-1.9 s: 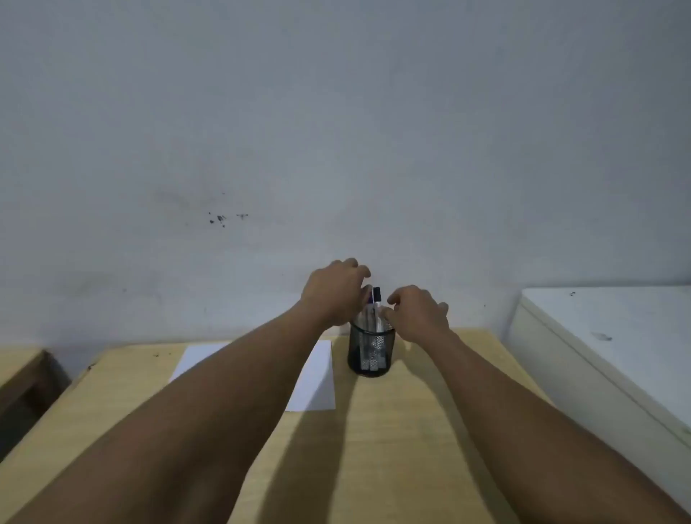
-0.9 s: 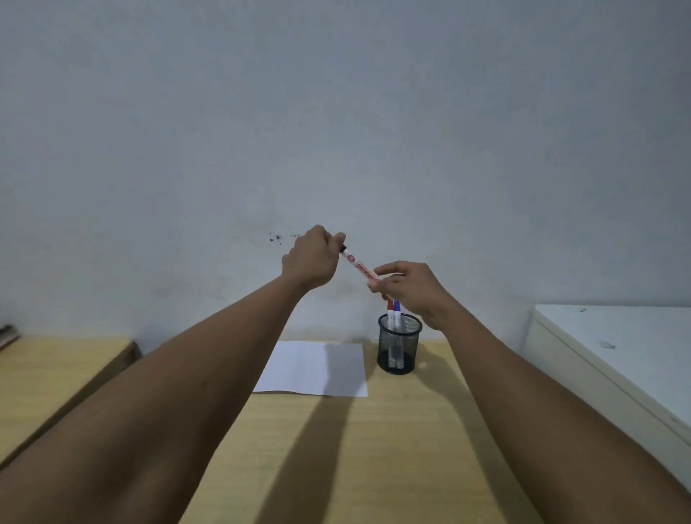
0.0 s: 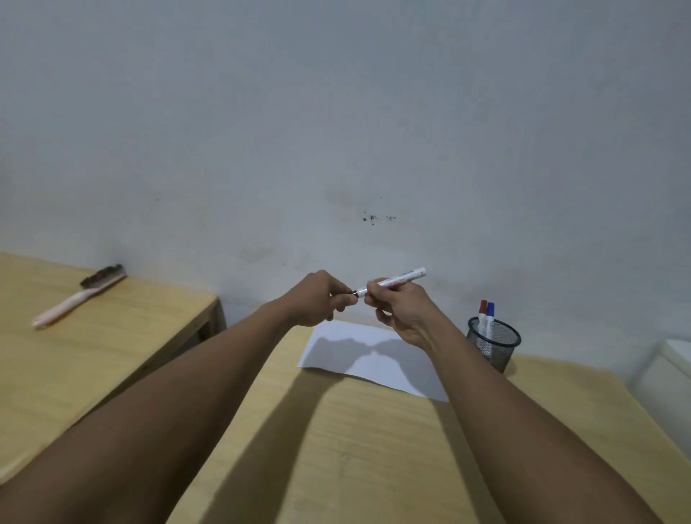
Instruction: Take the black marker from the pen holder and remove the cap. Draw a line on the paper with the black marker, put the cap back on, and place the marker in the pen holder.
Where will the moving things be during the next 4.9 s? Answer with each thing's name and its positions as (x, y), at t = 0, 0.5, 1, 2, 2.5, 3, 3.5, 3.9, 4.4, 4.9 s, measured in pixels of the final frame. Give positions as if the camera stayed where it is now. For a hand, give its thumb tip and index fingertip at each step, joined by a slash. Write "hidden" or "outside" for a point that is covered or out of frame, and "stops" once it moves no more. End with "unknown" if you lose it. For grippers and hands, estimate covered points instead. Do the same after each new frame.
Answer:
black marker: (390, 283) (358, 296) (361, 300) (355, 320) (354, 320) (355, 321) (397, 296) (463, 278) (504, 276) (540, 286)
black marker cap: (353, 293) (328, 308) (324, 341) (324, 354) (325, 355) (327, 354) (336, 330) (406, 289) (455, 287) (517, 266)
left hand: (351, 297)/(347, 309) (327, 300)/(324, 324) (322, 341)/(315, 356) (323, 353)/(321, 366) (323, 353)/(320, 367) (323, 353)/(319, 368) (334, 329)/(335, 336) (409, 290)/(408, 295) (468, 284)/(457, 286) (532, 269)/(518, 264)
right hand: (366, 286)/(367, 287) (341, 300)/(340, 300) (336, 302)/(345, 306) (334, 326)/(337, 338) (332, 328)/(337, 341) (332, 329)/(337, 341) (374, 299)/(372, 303) (428, 282)/(426, 288) (477, 278)/(535, 265) (524, 283)/(524, 280)

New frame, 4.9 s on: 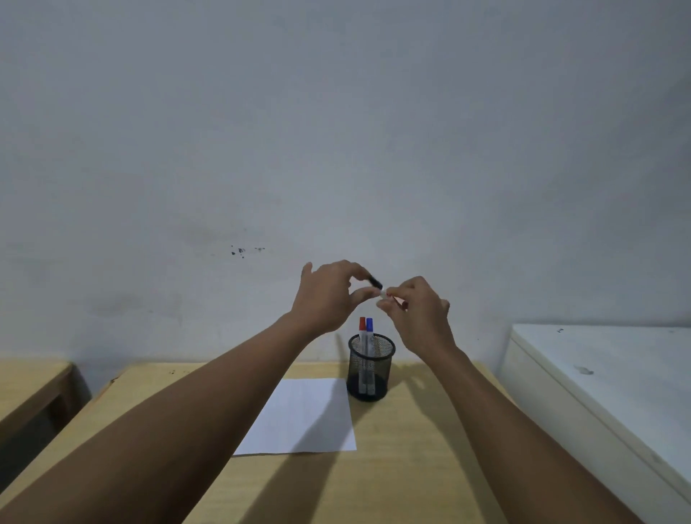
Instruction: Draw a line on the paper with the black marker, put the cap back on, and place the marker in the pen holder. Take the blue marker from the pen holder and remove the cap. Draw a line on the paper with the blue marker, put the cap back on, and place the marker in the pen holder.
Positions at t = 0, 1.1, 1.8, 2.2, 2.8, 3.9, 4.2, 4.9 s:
black marker: (394, 298) (372, 354) stops
black marker cap: (375, 282) (374, 322) stops
blue marker: (370, 355) (372, 322) (303, 279) (257, 319) (237, 354) (239, 361) (238, 361) (306, 298)
blue marker cap: (369, 324) (373, 296) (254, 297) (188, 356) (198, 418) (196, 418) (197, 417) (229, 339)
left hand: (379, 284)/(371, 280) (377, 288)/(374, 297) (262, 304)/(261, 295) (190, 356)/(186, 366) (200, 417)/(203, 416) (200, 415)/(203, 404) (201, 415)/(203, 406) (237, 340)/(236, 336)
right hand: (381, 297)/(384, 294) (394, 294)/(396, 282) (273, 282)/(271, 285) (230, 333)/(229, 330) (210, 370)/(214, 373) (212, 374)/(220, 383) (210, 378)/(219, 385) (280, 301)/(277, 306)

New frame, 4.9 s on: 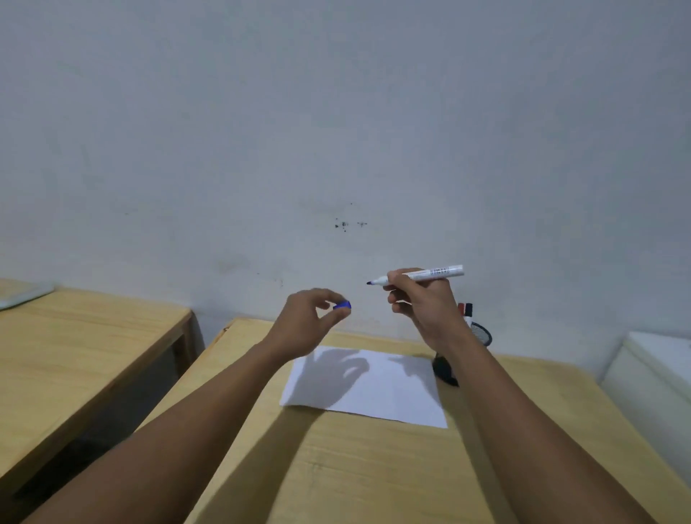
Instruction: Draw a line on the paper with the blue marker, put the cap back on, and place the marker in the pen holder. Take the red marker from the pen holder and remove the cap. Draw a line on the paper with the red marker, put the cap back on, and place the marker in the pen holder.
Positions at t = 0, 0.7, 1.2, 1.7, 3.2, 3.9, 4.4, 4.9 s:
blue marker: (418, 276) (558, 255) (494, 281) (483, 310) (464, 343) stops
blue marker cap: (342, 306) (483, 258) (482, 255) (488, 280) hidden (464, 309) stops
red marker: (457, 339) (457, 339) (457, 339) (457, 339) (472, 250) (368, 294) (336, 319) (333, 326)
red marker cap: (461, 308) (461, 308) (461, 308) (461, 308) (415, 254) (303, 323) (300, 369) (299, 369)
left hand: (347, 308)/(345, 305) (493, 262)/(486, 256) (494, 261)/(489, 252) (464, 306)/(453, 292) (415, 259)/(409, 252) (303, 322)/(299, 331) (305, 369)/(306, 369) (302, 367)/(301, 366)
right hand: (389, 276)/(386, 280) (514, 245)/(501, 261) (492, 269)/(490, 271) (481, 295)/(490, 269) (428, 248)/(429, 250) (340, 306)/(343, 300) (312, 330)/(316, 332) (313, 332)/(315, 342)

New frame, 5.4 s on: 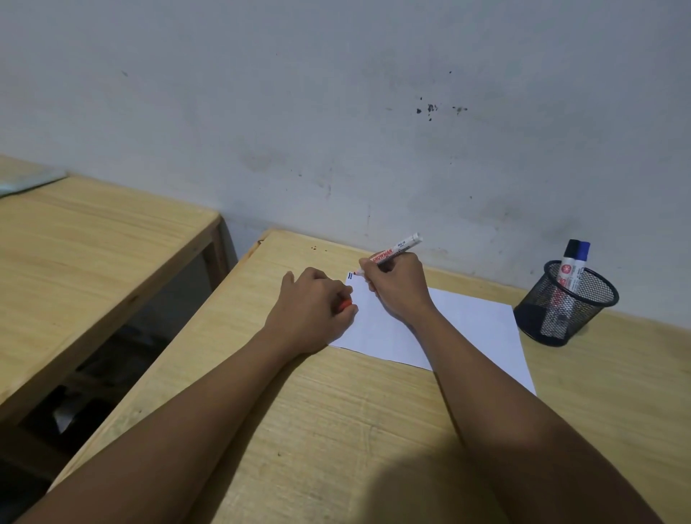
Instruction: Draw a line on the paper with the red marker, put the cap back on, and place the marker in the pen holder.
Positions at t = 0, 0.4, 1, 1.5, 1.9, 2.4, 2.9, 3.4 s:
red marker: (389, 254) (389, 254) (448, 227) outside outside outside (677, 242) (594, 292)
red marker cap: (344, 305) (345, 305) (353, 301) (601, 172) outside outside (685, 198) (599, 250)
left hand: (354, 301)/(349, 293) (354, 301)/(349, 291) (367, 302)/(362, 299) (604, 188)/(593, 167) outside outside (638, 257)/(604, 219) (582, 299)/(545, 270)
right hand: (364, 258)/(365, 274) (364, 261)/(367, 278) (412, 228)/(408, 236) outside outside outside (651, 228)/(688, 178) (592, 265)/(597, 237)

